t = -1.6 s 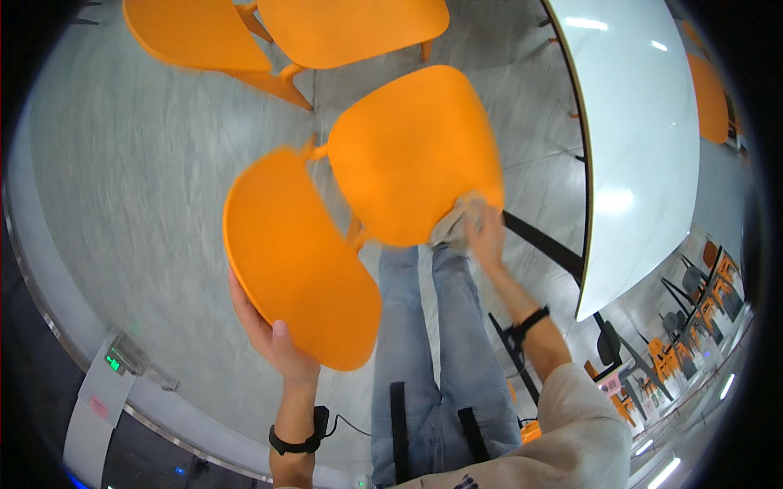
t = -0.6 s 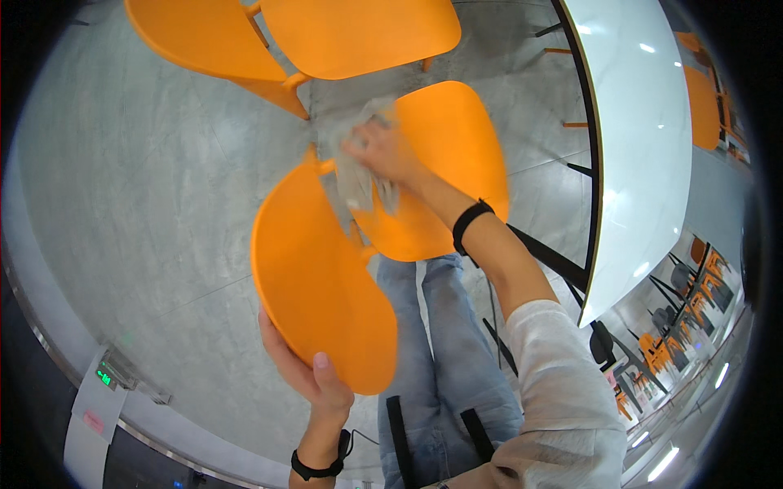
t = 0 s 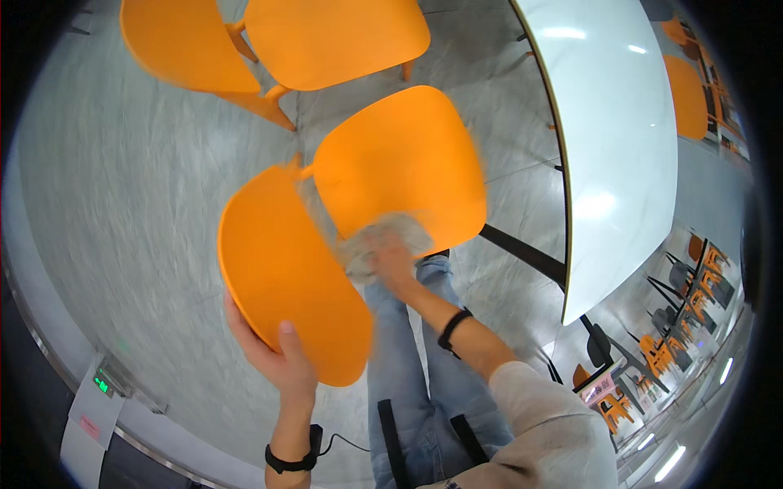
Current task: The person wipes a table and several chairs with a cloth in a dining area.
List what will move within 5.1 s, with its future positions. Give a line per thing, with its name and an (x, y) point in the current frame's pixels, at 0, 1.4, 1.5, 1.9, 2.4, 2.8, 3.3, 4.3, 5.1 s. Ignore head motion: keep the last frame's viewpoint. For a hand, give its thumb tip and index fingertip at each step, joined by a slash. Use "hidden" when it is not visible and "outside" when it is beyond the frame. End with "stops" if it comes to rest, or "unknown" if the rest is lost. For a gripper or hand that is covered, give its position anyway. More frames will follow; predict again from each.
beige cleaning cloth: (384, 243) (609, 378) (582, 427) (495, 395) (559, 361) (642, 233) (618, 195) (668, 184) (616, 73)
left hand: (285, 317)/(231, 286) (493, 416)/(490, 386) (532, 433)/(536, 396) (520, 387)/(515, 365) (590, 339)/(582, 331) (640, 263)/(627, 236) (626, 198)/(613, 179) (671, 179)/(667, 166) (621, 72)/(612, 57)
right hand: (372, 252)/(366, 235) (582, 406)/(590, 386) (568, 446)/(579, 420) (582, 411)/(587, 392) (584, 387)/(581, 379) (611, 356)/(609, 349) (654, 336)/(650, 334) (697, 195)/(693, 195) (701, 96)/(700, 92)

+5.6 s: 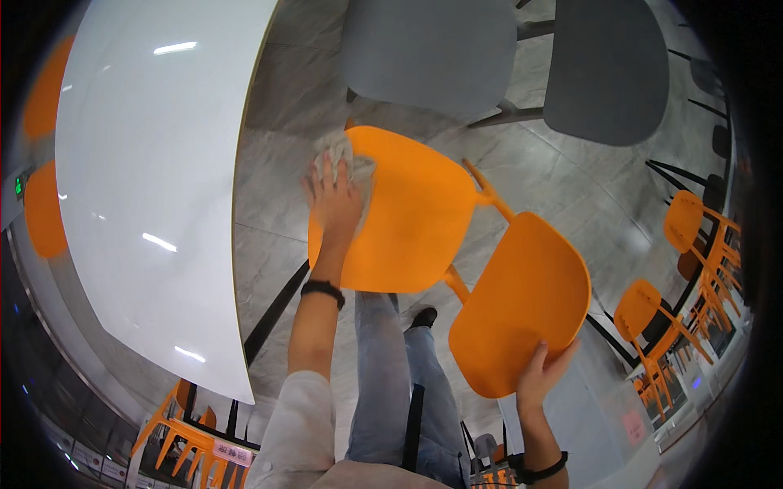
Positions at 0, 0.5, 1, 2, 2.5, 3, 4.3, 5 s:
beige cleaning cloth: (344, 169) (332, 251) (442, 199) (413, 199) (378, 268) (466, 338) (496, 302) (437, 323)
left hand: (349, 183)/(342, 158) (351, 250)/(342, 234) (484, 198)/(492, 184) (438, 198)/(440, 176) (389, 280)/(388, 267) (471, 334)/(474, 308) (505, 316)/(499, 276) (446, 325)/(442, 304)
right hand: (546, 340)/(559, 328) (547, 333)/(559, 322) (541, 340)/(553, 329) (544, 341)/(558, 325) (542, 343)/(554, 327) (542, 341)/(551, 327) (532, 372)/(529, 342) (519, 355)/(524, 330)

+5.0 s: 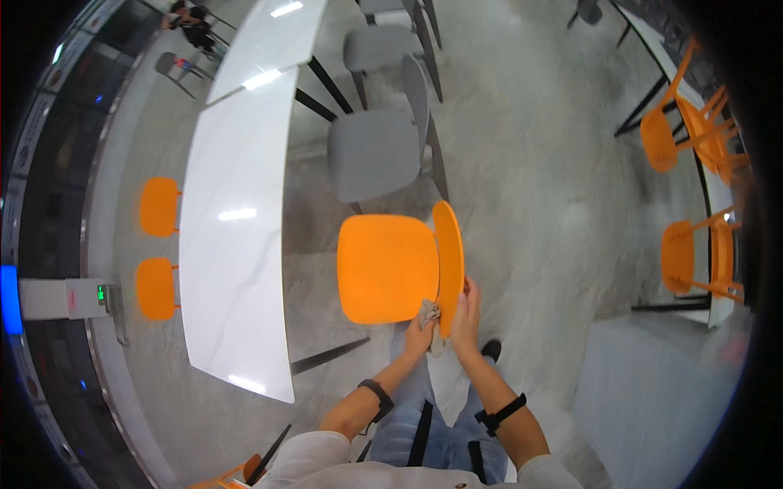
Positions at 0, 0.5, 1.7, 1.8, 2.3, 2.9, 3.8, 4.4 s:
beige cleaning cloth: (429, 320) (508, 300) (554, 138) (549, 105) outside outside outside outside
left hand: (435, 318)/(430, 306) (516, 312)/(509, 298) (546, 128)/(540, 133) (540, 88)/(537, 100) outside (397, 9)/(381, 27) (373, 21)/(386, 24) outside/(367, 3)
right hand: (465, 296)/(467, 282) (595, 369)/(591, 366) (568, 126)/(568, 127) (558, 98)/(558, 101) (496, 9)/(493, 25) outside outside outside

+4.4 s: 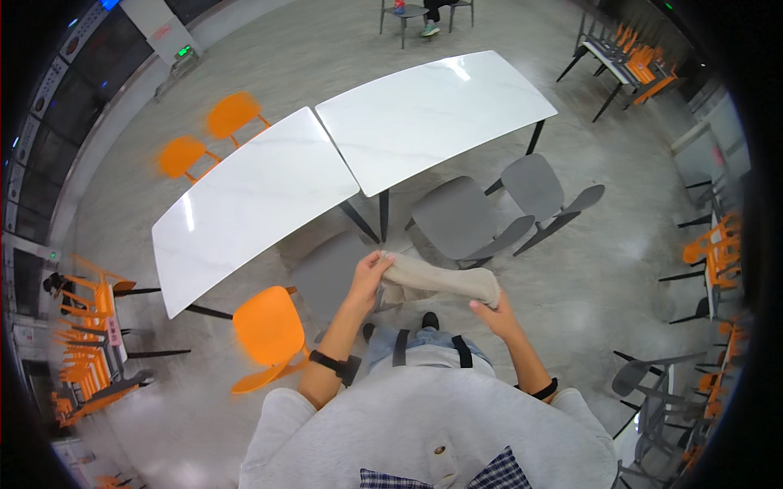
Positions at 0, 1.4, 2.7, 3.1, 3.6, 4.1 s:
beige cleaning cloth: (438, 281) (329, 307) (307, 278) (353, 256) (295, 282) (307, 302)
left hand: (391, 261)/(392, 262) (296, 322)/(292, 317) (307, 279)/(299, 270) (362, 254)/(357, 244) (300, 287)/(297, 275) (310, 315)/(309, 306)
right hand: (477, 295)/(469, 281) (356, 278)/(362, 275) (377, 307)/(373, 309) (375, 310)/(369, 310) stops

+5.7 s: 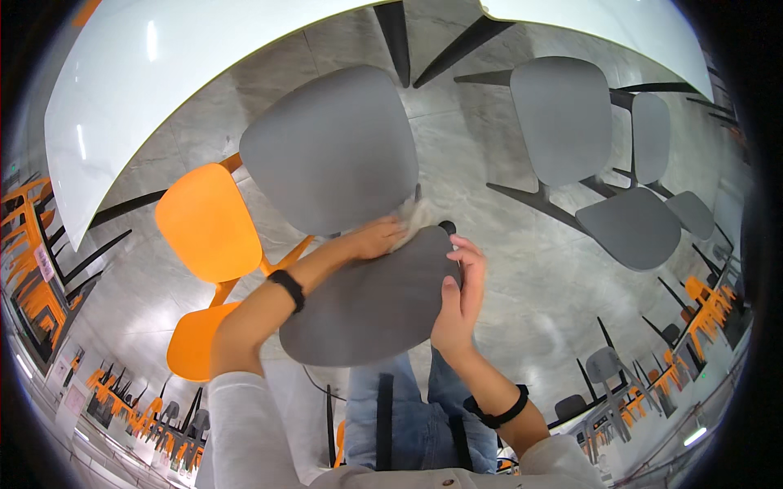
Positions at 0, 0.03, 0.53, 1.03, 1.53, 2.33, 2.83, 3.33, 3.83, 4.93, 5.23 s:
beige cleaning cloth: (409, 224) (402, 227) (418, 305) (333, 292) (401, 239) (582, 409) (619, 392) (590, 219) (554, 123) (521, 64) (512, 92)
left hand: (401, 245)/(401, 238) (397, 244)/(394, 239) (396, 344)/(397, 331) (320, 327)/(317, 322) (393, 263)/(384, 258) (586, 432)/(578, 414) (639, 401)/(632, 359) (607, 217)/(601, 181) (557, 142)/(554, 136) (523, 74)/(528, 58) (505, 127)/(518, 110)
right hand: (449, 282)/(449, 257) (448, 283)/(450, 257) (452, 272)/(453, 251) (456, 273)/(463, 235) (512, 297)/(519, 272) (584, 408)/(604, 370) (633, 402)/(626, 373) (636, 252)/(627, 248) (635, 250)/(634, 247) (637, 273)/(628, 276) (637, 268)/(629, 269)

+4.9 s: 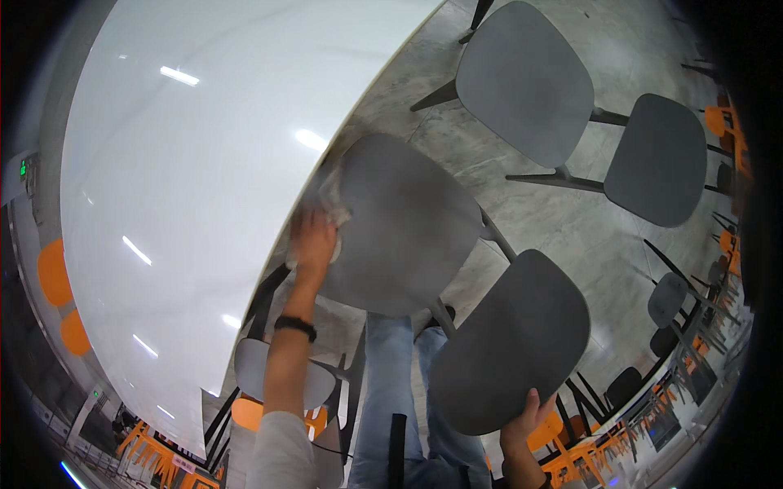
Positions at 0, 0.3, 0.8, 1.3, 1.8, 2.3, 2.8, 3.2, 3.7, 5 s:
beige cleaning cloth: (321, 218) (331, 266) (384, 236) (420, 174) (343, 276) (457, 184) (402, 322) (492, 331) (455, 371) outside
left hand: (331, 222)/(320, 202) (351, 302)/(346, 281) (410, 253)/(403, 224) (430, 194)/(443, 170) (348, 298)/(358, 284) (460, 202)/(474, 188) (389, 340)/(408, 333) (497, 336)/(508, 300) (448, 381)/(470, 352) outside
right hand: (536, 389)/(547, 371) (532, 388)/(543, 367) (525, 392)/(538, 369) (517, 396)/(530, 375) (522, 393)/(535, 369) (521, 394)/(533, 371) (519, 389)/(531, 365) (546, 393)/(545, 365) (549, 397)/(536, 357) (604, 407)/(606, 396)

